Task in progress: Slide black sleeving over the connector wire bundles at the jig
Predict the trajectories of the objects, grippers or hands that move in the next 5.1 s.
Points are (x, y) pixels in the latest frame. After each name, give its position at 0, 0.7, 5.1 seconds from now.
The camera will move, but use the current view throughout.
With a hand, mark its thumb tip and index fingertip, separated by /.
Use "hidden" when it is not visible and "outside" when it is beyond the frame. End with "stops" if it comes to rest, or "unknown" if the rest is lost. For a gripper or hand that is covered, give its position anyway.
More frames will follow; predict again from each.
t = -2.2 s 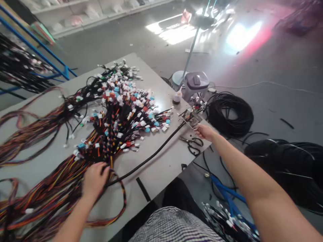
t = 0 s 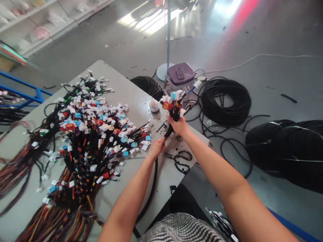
black sleeving tube: (154, 178) (155, 185) hidden
black scissors: (179, 159) (182, 166) (172, 161)
right hand: (166, 114)/(170, 120) (184, 170)/(186, 164) unknown

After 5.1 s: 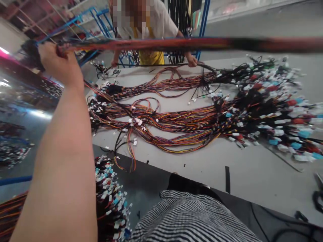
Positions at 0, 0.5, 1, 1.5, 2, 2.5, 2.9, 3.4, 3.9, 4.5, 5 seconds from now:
wire harness with connectors: (172, 44) (254, 113) outside outside outside outside outside outside outside outside outside
bent metal pin: (283, 159) (283, 159) (283, 159) (283, 159) (308, 170) outside outside outside outside outside outside

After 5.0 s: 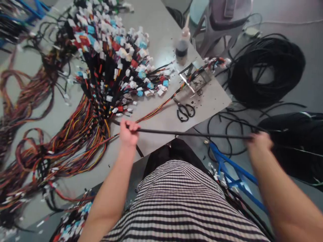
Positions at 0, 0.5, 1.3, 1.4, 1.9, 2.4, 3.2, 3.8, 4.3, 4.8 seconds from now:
black sleeving tube: (192, 134) (146, 155) (140, 131) (144, 128) (156, 132) (158, 136) (162, 129) (188, 97) (204, 95) (206, 70)
small squeeze bottle: (183, 44) (183, 44) (214, 42) (231, 62) (213, 92) (211, 93) (217, 90) (183, 46) (183, 43) (183, 43)
left hand: (127, 116)/(132, 127) (121, 135)/(129, 141) (139, 124)/(145, 126) (142, 120)/(147, 122) (151, 122)/(154, 123) (152, 124)/(155, 126) (157, 118)/(158, 120) (188, 89)/(179, 97) (199, 82)/(197, 93) (183, 81)/(181, 91)

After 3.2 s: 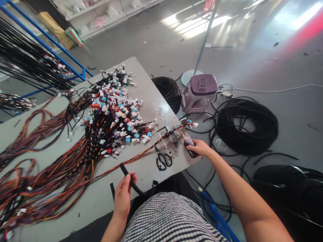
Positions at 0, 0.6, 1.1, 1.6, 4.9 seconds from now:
wire harness with connectors: (158, 141) (158, 141) (158, 141) (165, 137) (42, 238)
black sleeving tube: (133, 185) (155, 161) (171, 157) (182, 129) (88, 207)
small squeeze bottle: (190, 147) (165, 113) (164, 112) (164, 112) hidden
left hand: (130, 175)/(133, 174) (152, 157)/(151, 157) (165, 149)/(168, 153) (162, 138)/(162, 143) outside
right hand: (187, 147)/(191, 147) (163, 117)/(167, 110) (171, 157)/(168, 155) (187, 130)/(186, 131) unknown

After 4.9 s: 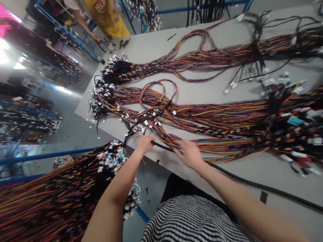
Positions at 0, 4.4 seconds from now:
wire harness with connectors: (164, 147) outside
black sleeving tube: (237, 179) outside
left hand: (154, 139)/(151, 143) outside

